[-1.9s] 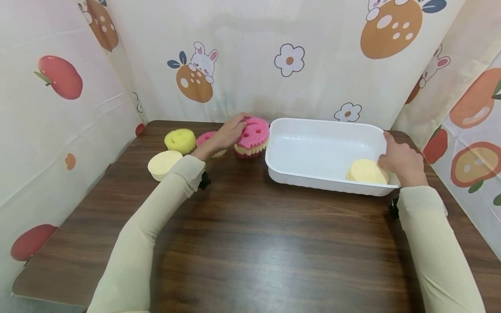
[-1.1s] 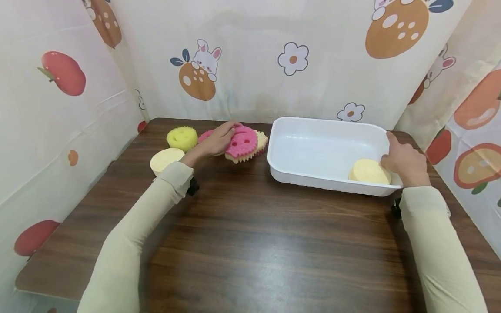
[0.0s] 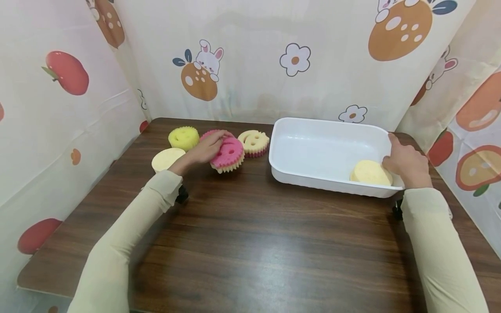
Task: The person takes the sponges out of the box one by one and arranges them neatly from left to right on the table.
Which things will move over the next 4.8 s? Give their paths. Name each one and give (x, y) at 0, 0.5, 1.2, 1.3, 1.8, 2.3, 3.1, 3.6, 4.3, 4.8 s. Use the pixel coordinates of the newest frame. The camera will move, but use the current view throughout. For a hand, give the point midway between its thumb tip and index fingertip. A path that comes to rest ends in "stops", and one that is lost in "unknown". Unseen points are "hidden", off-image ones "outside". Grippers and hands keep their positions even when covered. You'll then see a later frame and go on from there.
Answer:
pink and cream smiley sponge: (227, 155) (222, 160) (217, 164) (216, 164) (214, 167) (213, 168) stops
left hand: (228, 138) (225, 141) (221, 146) (221, 147) (219, 151) (219, 153) (216, 155) (216, 155) (214, 152) (214, 147)

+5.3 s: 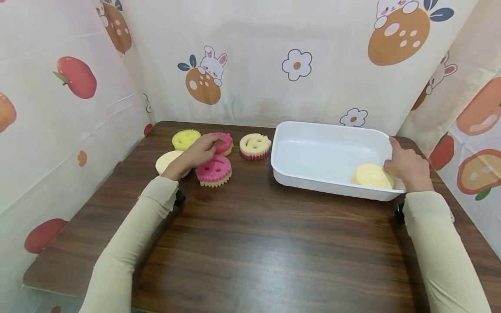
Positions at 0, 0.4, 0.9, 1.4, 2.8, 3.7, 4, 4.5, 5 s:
left hand: (221, 144) (228, 142) (237, 139) (248, 139) (268, 132) (278, 127) (284, 125) (297, 121) (310, 118)

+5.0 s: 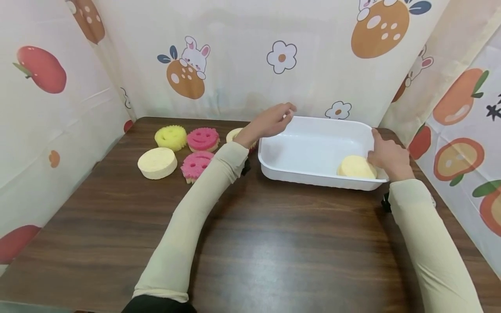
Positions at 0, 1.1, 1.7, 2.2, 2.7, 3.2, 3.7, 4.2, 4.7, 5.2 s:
left hand: (296, 112) (314, 111) (322, 107) (338, 114) (342, 120) (348, 131) (352, 140) (356, 143) (355, 147) (356, 151)

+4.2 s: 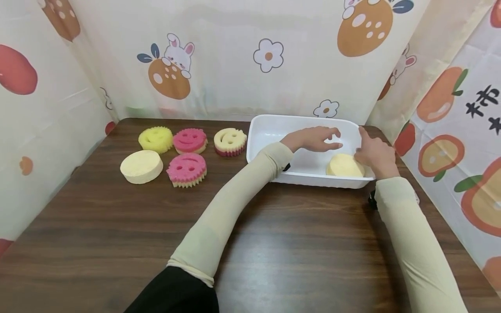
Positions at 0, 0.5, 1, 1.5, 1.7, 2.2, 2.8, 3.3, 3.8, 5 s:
left hand: (343, 142) (342, 146) (344, 150) (344, 151) (344, 151) (342, 152) (343, 154) (345, 158) stops

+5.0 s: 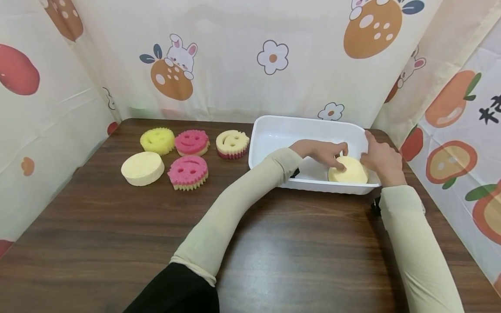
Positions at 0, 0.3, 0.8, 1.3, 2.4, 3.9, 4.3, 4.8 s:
pale yellow round sponge: (348, 171) (348, 171) (348, 171) (348, 170) (348, 169) (344, 161) (336, 155) (332, 149)
left hand: (347, 164) (347, 162) (349, 162) (348, 160) (352, 161) (351, 150) (344, 145) (341, 139)

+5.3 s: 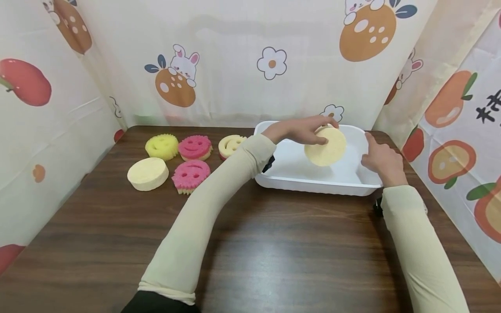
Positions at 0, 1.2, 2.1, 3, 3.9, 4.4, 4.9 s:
pale yellow round sponge: (326, 146) (310, 139) (288, 139) (263, 142) (242, 154) (234, 161) (230, 165)
left hand: (334, 135) (316, 126) (293, 125) (268, 129) (247, 140) (240, 145) (235, 150)

